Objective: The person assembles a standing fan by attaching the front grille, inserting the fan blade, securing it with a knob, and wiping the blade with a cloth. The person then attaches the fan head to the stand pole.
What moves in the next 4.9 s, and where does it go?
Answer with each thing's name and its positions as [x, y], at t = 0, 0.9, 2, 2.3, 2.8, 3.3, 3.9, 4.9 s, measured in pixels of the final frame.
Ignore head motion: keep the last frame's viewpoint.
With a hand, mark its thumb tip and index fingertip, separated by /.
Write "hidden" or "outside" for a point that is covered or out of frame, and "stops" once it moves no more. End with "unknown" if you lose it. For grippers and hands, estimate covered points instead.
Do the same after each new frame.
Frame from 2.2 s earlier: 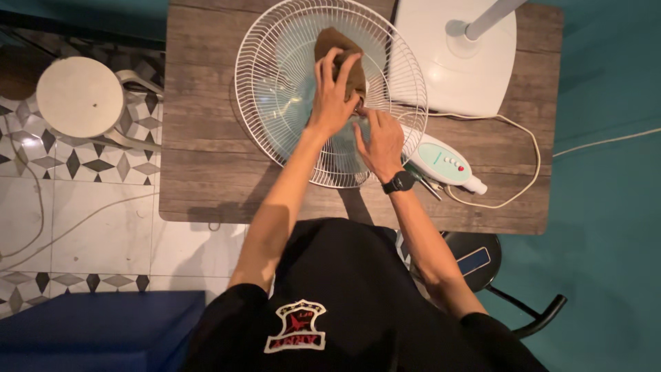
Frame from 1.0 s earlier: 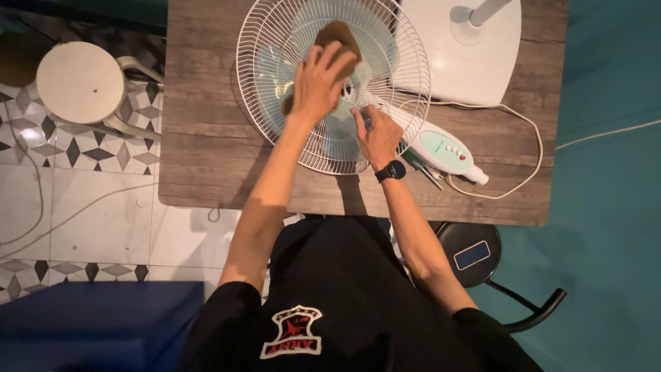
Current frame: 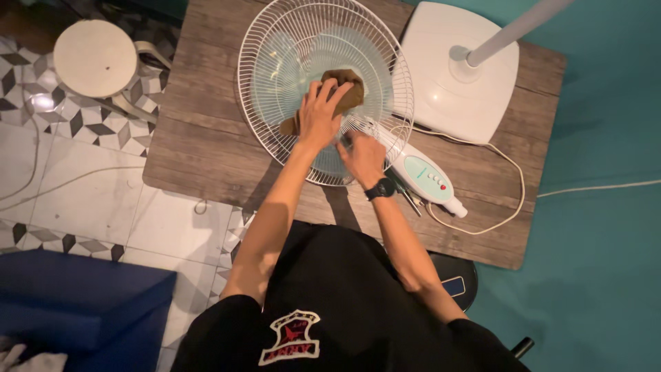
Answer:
brown cloth: [333, 97] [335, 82] [344, 92] [337, 70] [333, 60] [332, 61] [339, 70] [346, 96]
left hand: [338, 117]/[348, 85] [351, 97]/[350, 62] [358, 109]/[365, 78] [355, 87]/[345, 55] [354, 78]/[340, 46] [350, 78]/[338, 48] [352, 85]/[354, 57] [360, 106]/[368, 83]
right hand: [340, 140]/[345, 136] [368, 45]/[372, 45] [375, 51]/[375, 50] [376, 52]/[375, 51] [377, 52]/[377, 52] [380, 63]/[364, 32] stops

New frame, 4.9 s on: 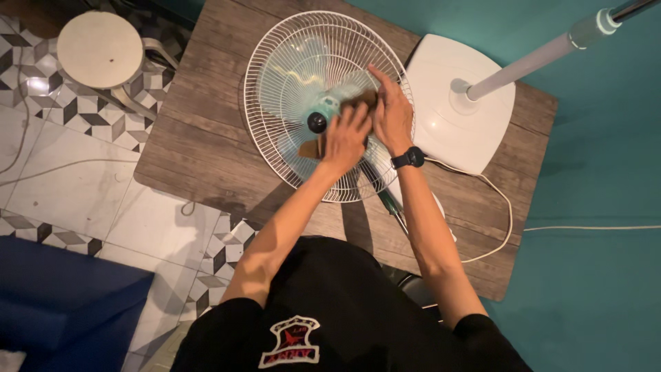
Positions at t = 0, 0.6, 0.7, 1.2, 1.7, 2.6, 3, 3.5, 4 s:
brown cloth: [346, 122] [347, 131] [344, 112] [342, 113] [340, 143] [314, 165] [319, 170] [318, 178] [314, 68]
left hand: [358, 132]/[369, 111] [359, 145]/[376, 125] [355, 124]/[363, 100] [350, 129]/[357, 101] [338, 165]/[348, 141] [316, 150]/[305, 138] [320, 154]/[312, 143] [317, 152]/[311, 143] [313, 89]/[320, 67]
right hand: [384, 97]/[372, 65] [384, 94]/[375, 65] [384, 95]/[373, 65] [375, 91]/[373, 66] [374, 88]/[371, 64] [371, 87]/[368, 64] [370, 87]/[368, 64] [365, 89]/[372, 70] [353, 97]/[375, 79]

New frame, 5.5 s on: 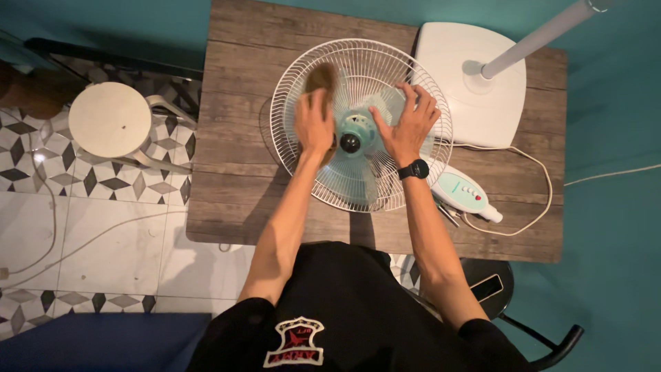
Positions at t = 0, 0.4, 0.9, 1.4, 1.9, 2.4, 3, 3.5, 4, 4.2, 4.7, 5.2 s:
brown cloth: [320, 95] [298, 126] [301, 132] [309, 87] [308, 96] [320, 135] [351, 143] [352, 139] [349, 150] [350, 141] [343, 157] [339, 168]
left hand: [328, 108]/[319, 94] [313, 128]/[297, 114] [313, 135]/[301, 119] [325, 96]/[316, 75] [318, 106]/[308, 88] [323, 123]/[313, 112] [359, 153]/[355, 139] [354, 152]/[352, 135] [353, 149]/[343, 134] [350, 158]/[347, 135] [342, 172]/[353, 153] [340, 182]/[345, 168]

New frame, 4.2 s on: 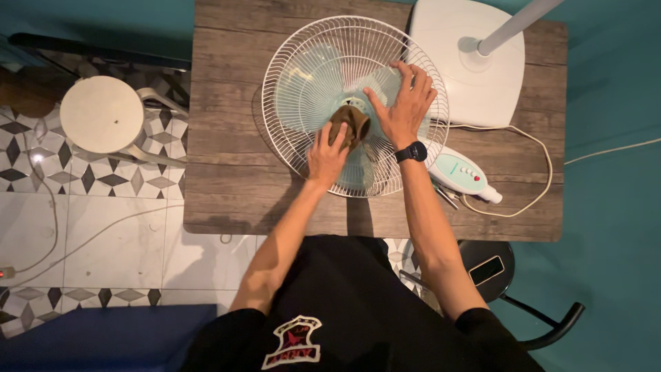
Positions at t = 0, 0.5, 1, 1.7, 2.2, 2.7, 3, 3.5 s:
brown cloth: [347, 128] [340, 145] [337, 157] [262, 173] [267, 177] stops
fan head with white grille and teal blade: [355, 107] [357, 106] [356, 107] [352, 112] [351, 111] [351, 108] [353, 115] [338, 108]
left hand: [348, 147]/[344, 122] [340, 161]/[351, 141] [339, 171]/[344, 157] [277, 165]/[248, 151] [387, 206]/[386, 201] [437, 190]/[406, 168] [441, 178]/[403, 160] [424, 164]/[382, 143]
right hand: [363, 89]/[394, 64] [366, 88]/[396, 63] [365, 89]/[396, 65] [393, 100]/[422, 78] [443, 141]/[447, 129] [408, 140]/[404, 118] [405, 142]/[398, 126] [391, 144]/[392, 131]

